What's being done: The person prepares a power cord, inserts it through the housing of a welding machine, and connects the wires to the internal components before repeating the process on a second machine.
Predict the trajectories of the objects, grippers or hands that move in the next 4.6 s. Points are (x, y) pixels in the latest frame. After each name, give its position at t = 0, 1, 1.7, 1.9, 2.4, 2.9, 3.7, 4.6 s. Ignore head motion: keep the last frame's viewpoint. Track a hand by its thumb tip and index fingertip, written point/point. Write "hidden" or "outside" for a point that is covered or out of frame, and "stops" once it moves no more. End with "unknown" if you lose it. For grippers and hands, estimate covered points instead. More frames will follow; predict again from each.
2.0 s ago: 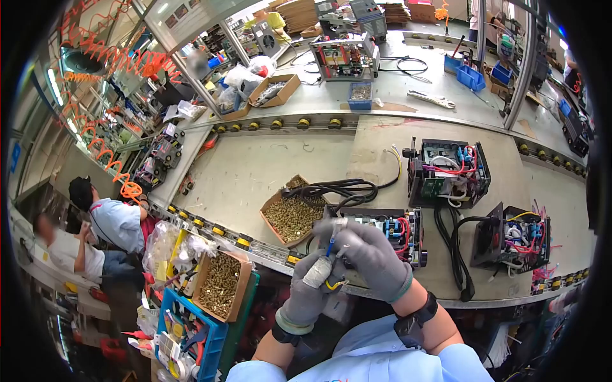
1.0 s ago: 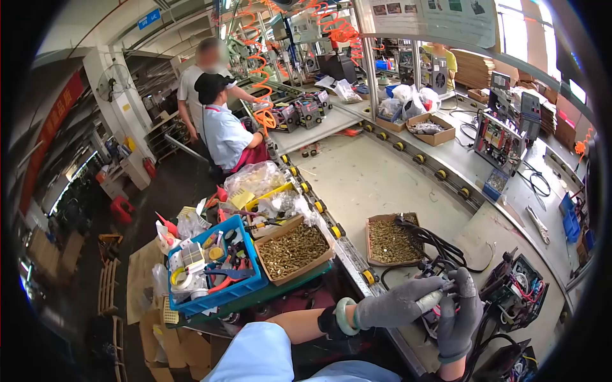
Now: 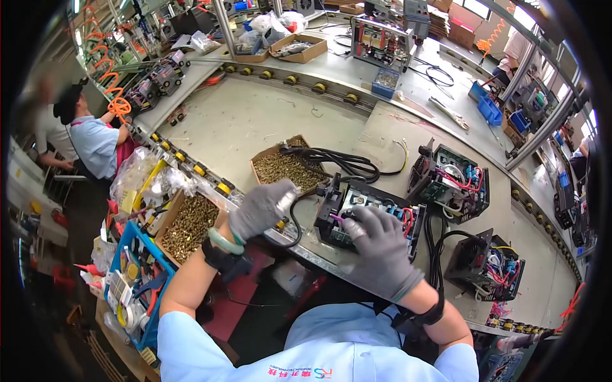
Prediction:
left hand: (292, 194)/(292, 193) (304, 192)/(308, 186) (311, 190)/(314, 183) (319, 207)/(323, 201) (305, 197)/(307, 188) (316, 207)/(314, 202) (310, 199)/(319, 202) (313, 211)/(316, 201)
right hand: (348, 257)/(349, 222) (358, 239)/(354, 217) (358, 233)/(352, 216) (374, 243)/(365, 229) (364, 252)/(360, 232) (363, 249)/(359, 232) unknown

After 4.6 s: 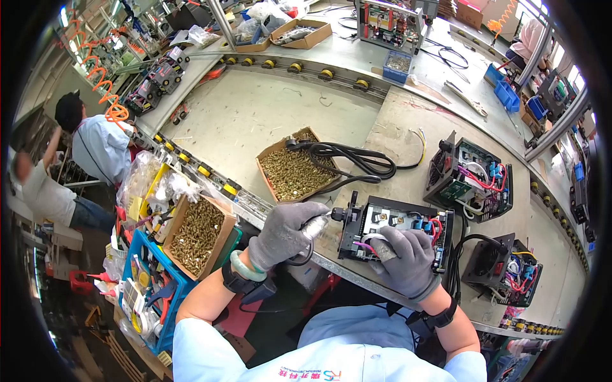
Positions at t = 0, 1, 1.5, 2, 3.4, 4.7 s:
left hand: (323, 221)/(326, 210) (332, 206)/(342, 200) (328, 204)/(343, 195) (324, 197)/(336, 208) (320, 211)/(325, 206) (327, 212)/(338, 204)

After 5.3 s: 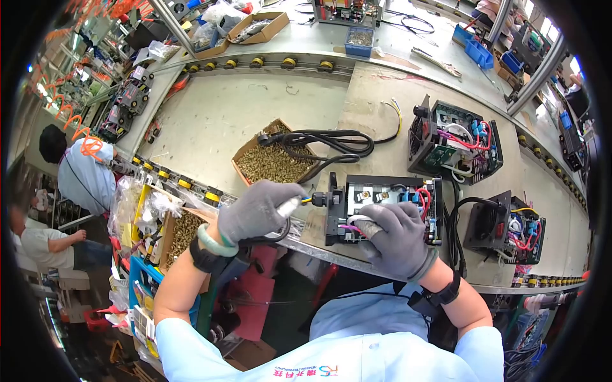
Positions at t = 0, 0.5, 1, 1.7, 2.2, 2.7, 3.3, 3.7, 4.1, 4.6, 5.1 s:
black power cord: (332, 159) (333, 161) (322, 155) (325, 160) (328, 154) (331, 153) (335, 149) (341, 143) (336, 141) (343, 145) (338, 150)
left hand: (299, 204)/(304, 198) (304, 170)/(325, 183) (254, 198)/(258, 184) (309, 206)/(319, 196) (324, 205)/(323, 205) (319, 208)/(321, 199) (362, 193)/(357, 185) (357, 184)/(358, 184) (340, 191)/(347, 176) (350, 185)/(356, 178) (342, 225)/(325, 231)
right hand: (369, 242)/(360, 224) (360, 205)/(355, 179) (349, 202)/(351, 195) (397, 203)/(396, 211) (402, 199)/(403, 211) (403, 201)/(406, 197) (400, 184)/(408, 154) (389, 191)/(398, 170) (360, 172)/(348, 171) (351, 192)/(346, 183) (372, 205)/(370, 198)

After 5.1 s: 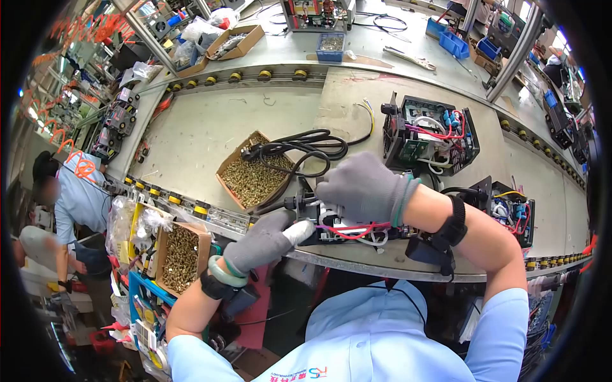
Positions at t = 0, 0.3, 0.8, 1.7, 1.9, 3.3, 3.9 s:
black power cord: (308, 156) (312, 154) (322, 148) (311, 152) (297, 154) (285, 158) (325, 118)
left hand: (313, 226)/(300, 233) (303, 228)/(300, 228) (299, 226)/(304, 216) (301, 237)/(308, 224) (296, 225)/(286, 209) (324, 241)/(294, 226) (262, 166)/(261, 168)
right hand: (341, 204)/(338, 198) (341, 225)/(342, 219) (338, 221)/(339, 214) (335, 220)/(332, 214) (319, 200)/(316, 200) (337, 224)/(338, 218) (351, 141)/(352, 138)

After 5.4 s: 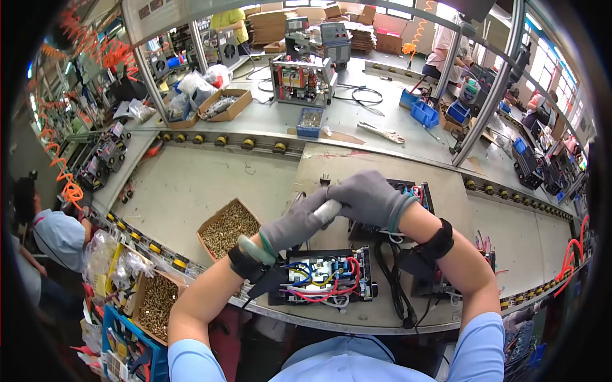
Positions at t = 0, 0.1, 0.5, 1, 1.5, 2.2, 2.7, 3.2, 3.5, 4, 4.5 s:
black power cord: (306, 199) (321, 200) (326, 200) (328, 205) (320, 206) (327, 209) (329, 209) (323, 210) (327, 206) (329, 207) (333, 206)
left hand: (337, 210)/(342, 202) (334, 216)/(338, 216) (344, 224)/(351, 230) (339, 224)/(346, 228) (325, 220)/(328, 220) (327, 226)/(334, 233) (334, 231)/(344, 244) (312, 232)/(319, 237) (318, 233)/(323, 241) (324, 237)/(330, 244) (332, 237)/(338, 244)
right hand: (338, 209)/(337, 201) (355, 209)/(357, 204) (367, 203)/(365, 197) (354, 214)/(346, 205) (335, 219)/(328, 212) (342, 212)/(334, 216) (338, 224)/(339, 225) (339, 219)/(314, 215) (330, 224)/(315, 215) (328, 222)/(326, 221) (333, 222)/(330, 225)

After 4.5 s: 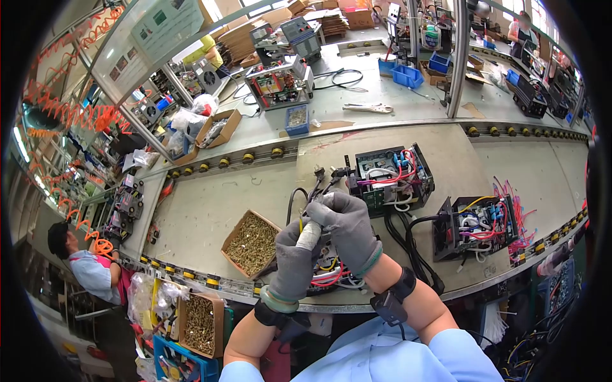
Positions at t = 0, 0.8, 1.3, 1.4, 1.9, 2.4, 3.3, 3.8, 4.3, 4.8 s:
black power cord: (317, 192) (319, 190) (309, 200) (310, 201) (312, 202) (314, 201) (320, 199) (320, 198) (317, 193) (317, 205)
left hand: (314, 220)/(322, 226) (318, 224)/(323, 233) (315, 217)/(328, 223) (317, 217)/(329, 220) (323, 222)/(330, 230) (325, 222)/(331, 231) (330, 225)/(338, 232) (331, 225)/(336, 233) (323, 212)/(329, 204) (317, 205)/(328, 197)
right hand: (309, 207)/(310, 210) (314, 201)/(312, 207) (332, 218)/(318, 209) (331, 216)/(318, 212) (328, 209)/(325, 211) (326, 210)/(328, 214) (331, 209)/(332, 210) (330, 208)/(327, 212) (352, 206)/(338, 185) (331, 207)/(325, 191)

